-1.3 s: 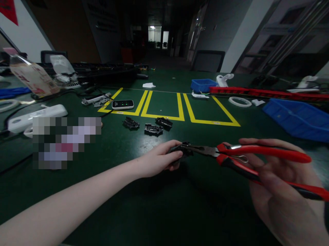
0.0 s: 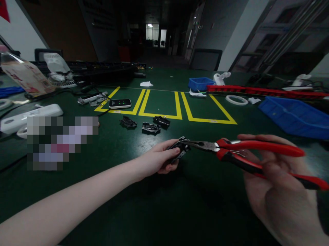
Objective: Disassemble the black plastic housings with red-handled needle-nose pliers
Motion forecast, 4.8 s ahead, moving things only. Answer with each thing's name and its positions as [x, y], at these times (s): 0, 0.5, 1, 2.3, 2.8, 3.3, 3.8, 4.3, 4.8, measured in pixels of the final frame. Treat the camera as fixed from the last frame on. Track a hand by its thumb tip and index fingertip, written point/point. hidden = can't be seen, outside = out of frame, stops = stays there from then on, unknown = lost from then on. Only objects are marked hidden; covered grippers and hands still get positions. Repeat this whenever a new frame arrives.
red-handled needle-nose pliers: [232, 151] [230, 150] [224, 148] [226, 152] [226, 153] [223, 150] [223, 151] [232, 153] [230, 155]
black plastic housing: [178, 150] [177, 151] [178, 151] [171, 152] [170, 154] [173, 155] [173, 155] stops
left hand: [186, 150]/[191, 145] [181, 149]/[187, 149] [183, 150]/[190, 150] [177, 157]/[178, 146] [183, 161]/[179, 151] [184, 163]/[177, 159] [187, 166]/[175, 159] [185, 164]/[179, 160] [185, 163]/[179, 156]
right hand: [252, 153]/[261, 136] [250, 155]/[258, 136] [248, 141]/[240, 137] [245, 150]/[248, 137] [245, 147]/[243, 136] [244, 139]/[235, 137] [244, 141]/[233, 138] [262, 147]/[252, 136] [261, 146]/[246, 138]

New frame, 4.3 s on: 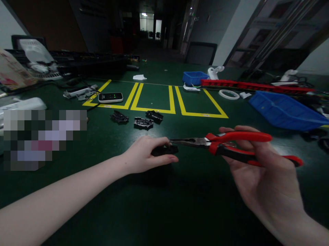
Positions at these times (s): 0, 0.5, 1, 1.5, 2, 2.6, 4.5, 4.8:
red-handled needle-nose pliers: [222, 145] [220, 146] [218, 146] [212, 144] [213, 144] [207, 147] stops
left hand: [177, 157]/[172, 153] [176, 156]/[171, 149] [178, 160]/[175, 150] [177, 153]/[171, 147] [174, 154]/[175, 138] [166, 157]/[177, 141] [175, 158]/[165, 142] [176, 159]/[163, 147]
right hand: [251, 137]/[242, 127] [250, 136]/[236, 130] [244, 137]/[234, 128] [233, 135]/[227, 129] [229, 138]/[228, 129] [222, 142]/[221, 131] [216, 142]/[211, 135] [217, 147]/[215, 133]

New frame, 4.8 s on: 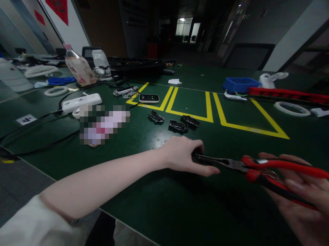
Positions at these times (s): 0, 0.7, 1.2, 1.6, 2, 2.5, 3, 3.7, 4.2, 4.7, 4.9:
red-handled needle-nose pliers: [260, 171] [265, 162] [242, 169] [241, 173] [241, 154] [218, 141] [217, 146] [217, 148] [219, 149] [220, 148] [226, 147]
black plastic housing: [202, 158] [192, 150] [192, 153] [191, 151] [189, 147] [189, 146] [190, 146] [190, 149] [191, 152] stops
left hand: [219, 175]/[199, 157] [210, 163]/[193, 141] [208, 168]/[193, 140] [207, 165]/[192, 142] [208, 166]/[188, 140] [204, 156]/[186, 140] [206, 159]/[182, 149] [205, 162]/[183, 150] [205, 164]/[187, 154] [204, 160]/[185, 151] [204, 161]/[185, 152]
right hand: [280, 175]/[276, 158] [283, 157]/[311, 138] [252, 183]/[255, 158] [245, 185]/[239, 153] [240, 164]/[240, 147] [217, 144]/[214, 137] [217, 149]/[212, 139] [217, 149]/[213, 143] [221, 149]/[216, 145] [218, 150]/[215, 143] [220, 149]/[219, 142]

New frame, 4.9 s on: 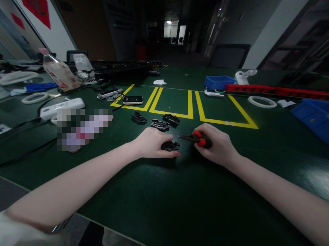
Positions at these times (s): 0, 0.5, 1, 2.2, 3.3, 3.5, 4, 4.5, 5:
red-handled needle-nose pliers: [199, 139] [204, 126] [201, 132] [194, 137] [195, 140] [195, 140] [195, 139] [194, 141] [194, 142]
black plastic housing: [171, 146] [173, 151] [186, 164] [167, 141] [169, 142] stops
left hand: [180, 154]/[165, 148] [185, 163]/[176, 150] [203, 185]/[191, 165] [177, 145]/[162, 141] [177, 148]/[163, 143] [178, 148]/[163, 143] [176, 146]/[163, 140] [176, 148]/[164, 141] [177, 153]/[167, 145]
right hand: [195, 141]/[193, 136] [193, 133]/[197, 134] [186, 138]/[191, 133] [195, 142]/[190, 128] [194, 141]/[191, 135] [194, 142]/[191, 136] [194, 141]/[192, 133] [194, 142]/[191, 136] [195, 143]/[191, 138]

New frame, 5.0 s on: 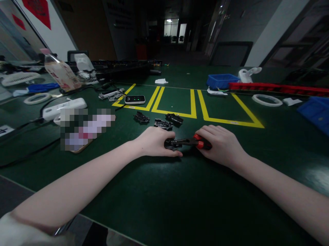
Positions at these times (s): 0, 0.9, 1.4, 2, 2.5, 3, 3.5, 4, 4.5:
red-handled needle-nose pliers: [198, 142] [199, 138] stops
black plastic housing: [173, 144] [173, 137] [172, 138] [173, 135] [173, 135] [175, 142] stops
left hand: [182, 154]/[171, 145] [183, 143]/[169, 139] [181, 142]/[170, 140] [181, 140]/[175, 133] [183, 144]/[180, 129] [185, 156]/[181, 129] [186, 159]/[184, 130] [187, 158]/[183, 133] [185, 157]/[183, 130]

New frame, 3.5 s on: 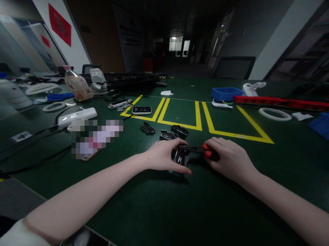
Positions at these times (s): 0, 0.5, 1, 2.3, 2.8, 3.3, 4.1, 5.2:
black plastic housing: [180, 156] [180, 156] [180, 153] [181, 150] [180, 150] stops
left hand: [192, 174]/[189, 143] [193, 173]/[188, 146] [191, 172]/[188, 143] [194, 166]/[188, 142] [193, 169]/[189, 140] [188, 161]/[188, 136] [185, 159]/[183, 154] [187, 154]/[179, 149]

